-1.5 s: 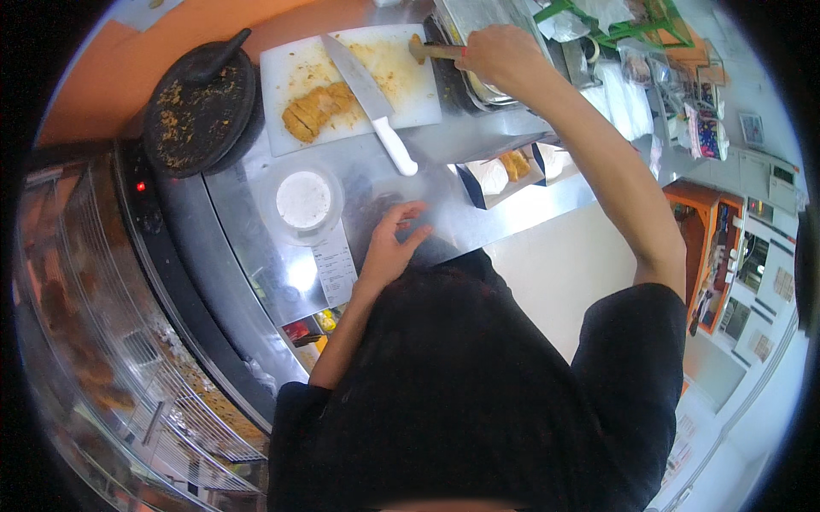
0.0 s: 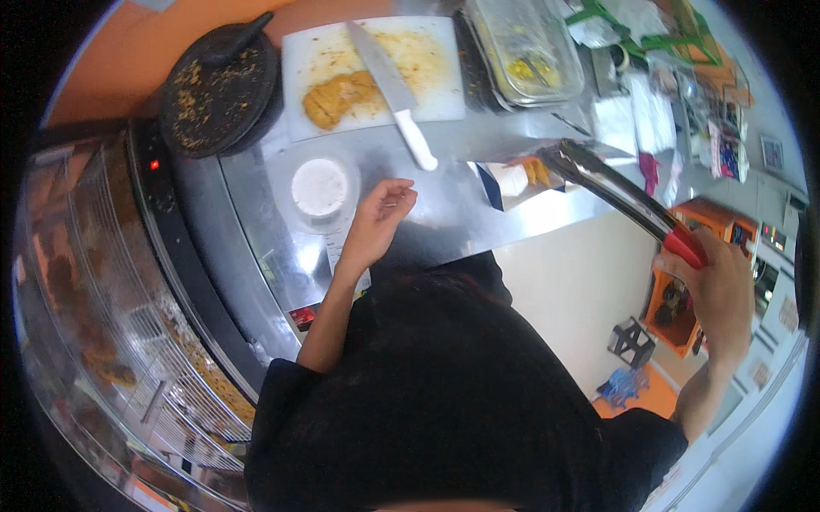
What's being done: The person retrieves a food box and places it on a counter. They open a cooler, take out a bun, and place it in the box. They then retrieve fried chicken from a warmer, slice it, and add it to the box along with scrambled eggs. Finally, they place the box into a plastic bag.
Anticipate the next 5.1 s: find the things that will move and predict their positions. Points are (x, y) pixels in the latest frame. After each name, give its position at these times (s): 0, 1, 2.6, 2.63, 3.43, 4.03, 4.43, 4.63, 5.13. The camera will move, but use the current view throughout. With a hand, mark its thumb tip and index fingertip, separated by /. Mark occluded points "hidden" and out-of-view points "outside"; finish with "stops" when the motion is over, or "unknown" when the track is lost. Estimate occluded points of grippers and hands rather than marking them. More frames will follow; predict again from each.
red-handled metal tongs: (621, 195) (464, 27) (384, 78) (389, 76) (646, 204) (650, 216) (653, 190) (653, 181) (658, 189)
white-handled knife: (395, 97) (308, 149) (292, 154) (291, 150) (385, 97) stops
sliced fried chicken fillet: (341, 97) (341, 97) (350, 95) (352, 93) (610, 159) (610, 177) (598, 162) stops
left hand: (410, 198)/(408, 184) (340, 231)/(325, 214) (293, 222)/(289, 205) (291, 220)/(288, 204) (415, 157)/(379, 140) (594, 147)/(600, 133) (585, 124)/(587, 119) (583, 126)/(585, 121) (592, 132)/(595, 119)
right hand: (657, 247)/(686, 234) (531, 29)/(581, 46) (434, 97)/(469, 99) (440, 96)/(474, 99) (650, 261)/(646, 282) (638, 236)/(645, 250) (635, 196)/(648, 192) (640, 187)/(648, 181) (639, 211)/(657, 215)

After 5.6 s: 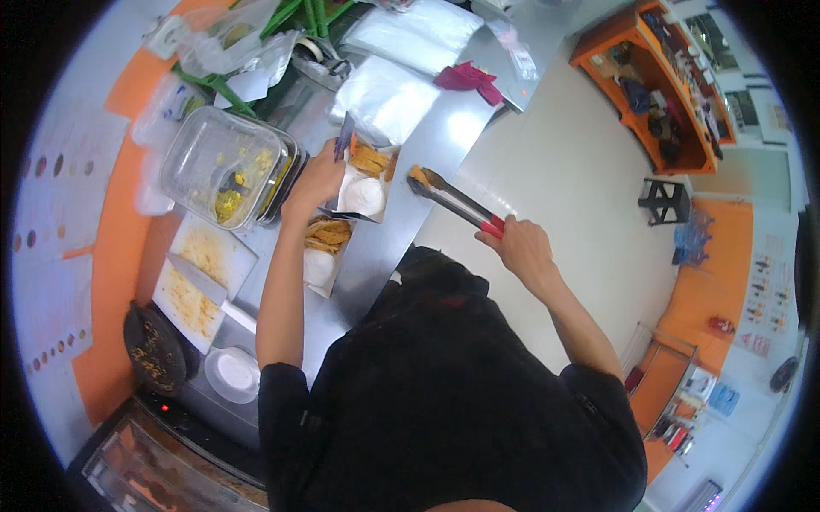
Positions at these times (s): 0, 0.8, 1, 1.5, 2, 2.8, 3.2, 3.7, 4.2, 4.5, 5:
red-handled metal tongs: (461, 205) (455, 154) (453, 169) (444, 140) (189, 288) (204, 274) stops
blue and orange paper food box: (323, 253) (323, 253) (323, 253) (323, 253) (323, 253) (323, 253) (309, 264) (318, 254) stops
nearly empty metal tray: (224, 168) (224, 168) (224, 168) (224, 168) (224, 168) (224, 168) (224, 168) (224, 168) (218, 162) (223, 162) (208, 163)
gray measuring scoop: (231, 183) (231, 183) (231, 183) (231, 183) (231, 183) (231, 183) (231, 183) (231, 183) (237, 181) (244, 169) (243, 163)
left hand: (340, 158)/(337, 145) (342, 162)/(337, 146) (348, 162)/(343, 147) (332, 180)/(323, 154) (400, 361)/(383, 348) outside (293, 312)/(256, 312) (413, 340)/(400, 325) (230, 224)/(223, 226) (246, 215)/(237, 207) (247, 227)/(228, 213)
right hand: (480, 237)/(512, 235) (492, 181)/(513, 157) (492, 191)/(514, 168) (496, 154)/(509, 123) (241, 294)/(218, 240) (378, 327)/(382, 317) (507, 297)/(512, 300) (345, 214)/(344, 202) (248, 181)/(254, 167) (258, 174)/(260, 167) (264, 153)/(265, 147)

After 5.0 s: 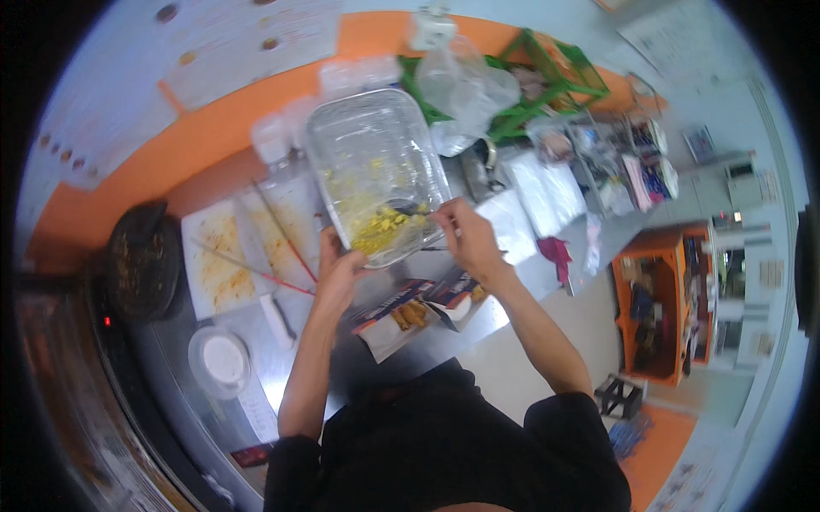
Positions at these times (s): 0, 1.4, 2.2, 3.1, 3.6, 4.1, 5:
nearly empty metal tray: (378, 175) (545, 207) stops
gray measuring scoop: (407, 207) (537, 232) (537, 232) (532, 241) (505, 201) (398, 217) (368, 237)
left hand: (363, 258)/(347, 228) (372, 253)/(380, 235) (375, 251)/(368, 244) (350, 245)/(335, 218) (361, 241)/(325, 208) (355, 240)/(328, 205) (364, 244)/(334, 205)
right hand: (435, 219)/(439, 214) (420, 233)/(423, 222) (398, 227)/(405, 222) (527, 242)/(531, 241) (525, 210)/(521, 208) (401, 244)/(403, 247) (381, 247)/(383, 250)

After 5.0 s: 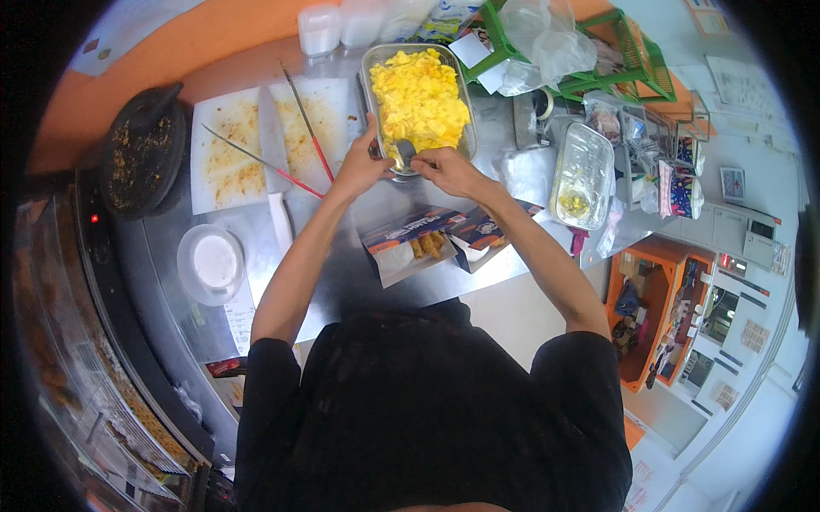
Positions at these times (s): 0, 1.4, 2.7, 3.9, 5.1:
blue and orange paper food box: (484, 237) (484, 237) (484, 237) (470, 218) (477, 220)
gray measuring scoop: (405, 152) (419, 151) (555, 242) (492, 227) (496, 227)
left hand: (395, 159)/(372, 112) (387, 159)/(365, 112) (482, 279)/(484, 269) (457, 245)/(463, 209) (460, 249)/(474, 219)
right hand: (415, 167)/(415, 170) (435, 164)/(433, 176) (554, 259)/(544, 266) (490, 238)/(479, 240) (493, 239)/(482, 241)

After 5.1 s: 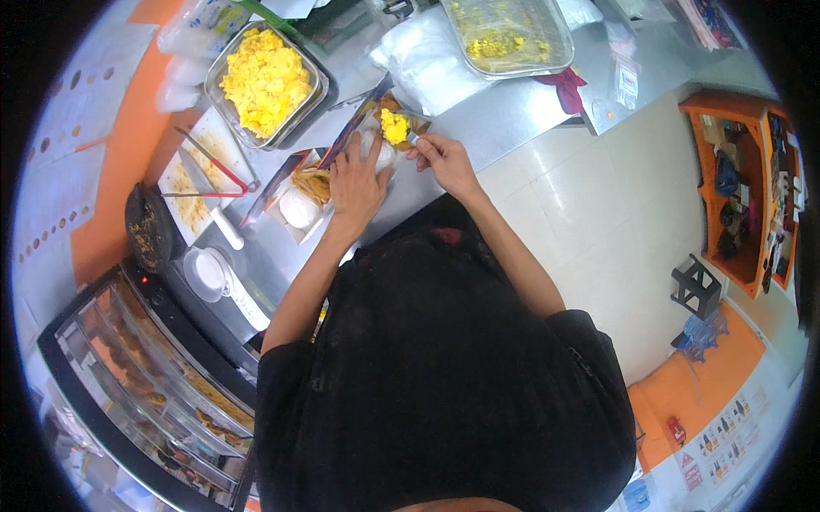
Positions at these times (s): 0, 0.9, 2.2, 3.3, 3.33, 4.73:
blue and orange paper food box: (382, 133) (380, 135) (341, 158) stops
gray measuring scoop: (400, 129) (393, 141) (285, 97) (282, 102) (280, 102) (272, 90)
metal tray full of scrambled eggs: (264, 83) (264, 83) (270, 77) (278, 78) (278, 78) (292, 76)
left hand: (383, 171)/(374, 134) (385, 176)/(365, 172) (282, 142)/(241, 111) (283, 146)/(241, 113) (283, 146)/(241, 113) (223, 168)/(205, 156)
right hand: (418, 142)/(412, 149) (437, 159)/(414, 141) (291, 119)/(298, 116) (299, 112)/(303, 110) (297, 111)/(300, 110) (287, 83)/(297, 94)

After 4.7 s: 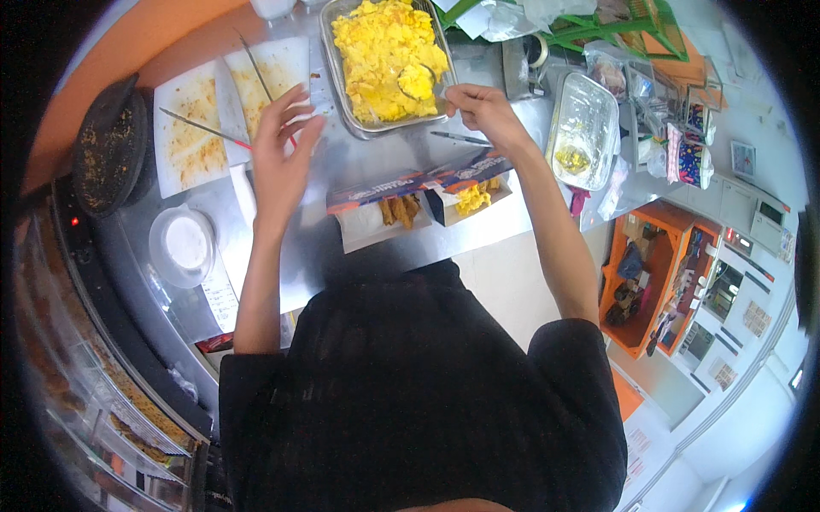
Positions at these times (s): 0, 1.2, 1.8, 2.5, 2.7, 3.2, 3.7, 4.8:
gray measuring scoop: (420, 84) (400, 205) (395, 213) (392, 207) (400, 200) (415, 205) (398, 96) (418, 214)
left hand: (319, 128)/(297, 96) (356, 222)/(314, 169) (354, 220)/(319, 173) (371, 260)/(370, 244) (376, 244)/(377, 230) (362, 256)/(364, 237) (301, 227)/(303, 205) (313, 237)/(311, 217)
right hand: (447, 94)/(442, 108) (434, 234)/(421, 218) (429, 236)/(415, 224) (432, 226)/(415, 213) (428, 230)/(416, 215) (444, 228)/(433, 228) (412, 118)/(411, 114) (450, 231)/(447, 229)

